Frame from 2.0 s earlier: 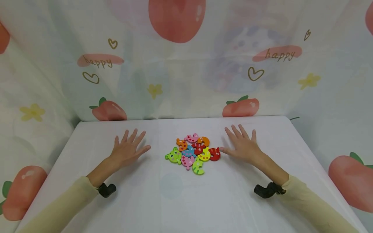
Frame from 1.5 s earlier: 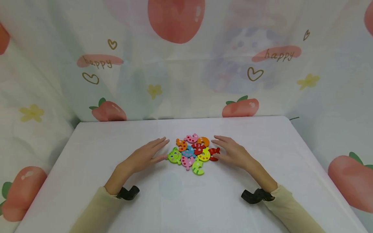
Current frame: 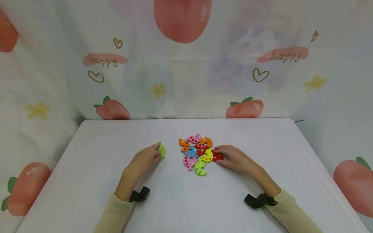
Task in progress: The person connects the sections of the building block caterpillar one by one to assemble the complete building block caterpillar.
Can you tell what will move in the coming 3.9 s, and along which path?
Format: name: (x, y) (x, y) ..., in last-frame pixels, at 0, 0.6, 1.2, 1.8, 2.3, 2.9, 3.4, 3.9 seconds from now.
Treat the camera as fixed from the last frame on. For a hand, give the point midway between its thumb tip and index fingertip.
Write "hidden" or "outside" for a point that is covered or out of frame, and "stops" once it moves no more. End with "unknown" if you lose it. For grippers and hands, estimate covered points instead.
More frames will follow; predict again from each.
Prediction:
green caterpillar head block: (159, 150) (138, 141) stops
red caterpillar body block: (217, 155) (221, 153) (185, 138) (148, 141) stops
left hand: (169, 157) (149, 145) (149, 144) (149, 144) (148, 144) (148, 144) (148, 141) (149, 141)
right hand: (222, 157) (226, 153) (188, 139) (151, 142) (152, 141) (151, 144) (152, 146) (158, 145)

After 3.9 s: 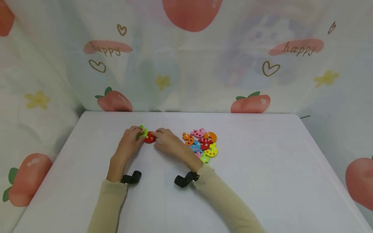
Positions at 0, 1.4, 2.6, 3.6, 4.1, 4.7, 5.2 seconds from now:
orange spotted caterpillar body block: (188, 139) (188, 139) (187, 141) (186, 144) (186, 143) (184, 145) (181, 142)
right hand: (161, 139) (202, 134) (192, 145) (191, 147) (191, 147) (189, 148) (185, 146)

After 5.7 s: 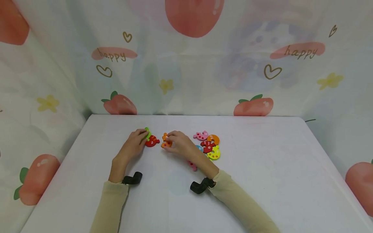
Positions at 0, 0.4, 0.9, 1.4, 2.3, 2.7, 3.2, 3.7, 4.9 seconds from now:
orange spotted caterpillar body block: (167, 142) (159, 139) (159, 141) (159, 141) (159, 141) (159, 141) (159, 140) (159, 140) (155, 141)
right hand: (172, 144) (164, 140) (164, 141) (164, 142) (201, 145) (203, 146) (198, 155) (197, 166) (194, 169)

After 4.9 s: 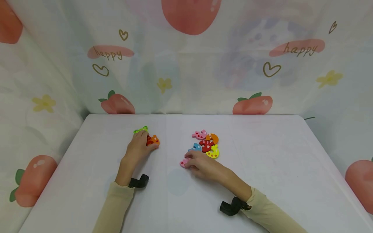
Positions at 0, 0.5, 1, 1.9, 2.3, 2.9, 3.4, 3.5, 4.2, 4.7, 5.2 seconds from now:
orange spotted caterpillar body block: (154, 141) (151, 143) (147, 144) stops
pink spotted caterpillar body block: (186, 162) (185, 163) (184, 165) (185, 166) (184, 166) (183, 163) (183, 163) (183, 163) (174, 152) (157, 139) (152, 138)
right hand: (193, 169) (193, 172) (192, 171) (190, 166) (189, 168) (188, 166) (187, 166) (187, 166) (179, 153) (162, 140) (156, 139)

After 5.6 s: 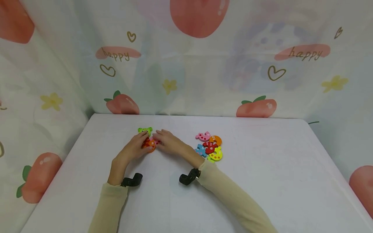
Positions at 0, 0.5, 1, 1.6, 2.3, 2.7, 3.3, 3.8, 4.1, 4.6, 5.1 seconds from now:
green striped caterpillar body block: (211, 164) (211, 164) (211, 164) (211, 164) (211, 164) (211, 168) (208, 169) (203, 167) stops
right hand: (162, 140) (198, 132) (226, 133) (224, 139) (216, 162) (214, 167) (211, 172) (212, 174) (210, 172) (206, 169) (205, 170)

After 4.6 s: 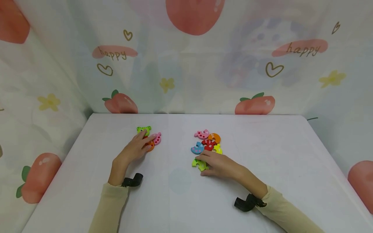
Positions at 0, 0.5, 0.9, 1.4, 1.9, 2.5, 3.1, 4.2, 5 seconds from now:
green striped caterpillar body block: (199, 164) (198, 165) (197, 166) (192, 161) (168, 132) (162, 133) stops
right hand: (204, 166) (203, 167) (201, 169) (197, 164) (172, 133) (166, 134) (188, 132) (220, 135) (210, 146)

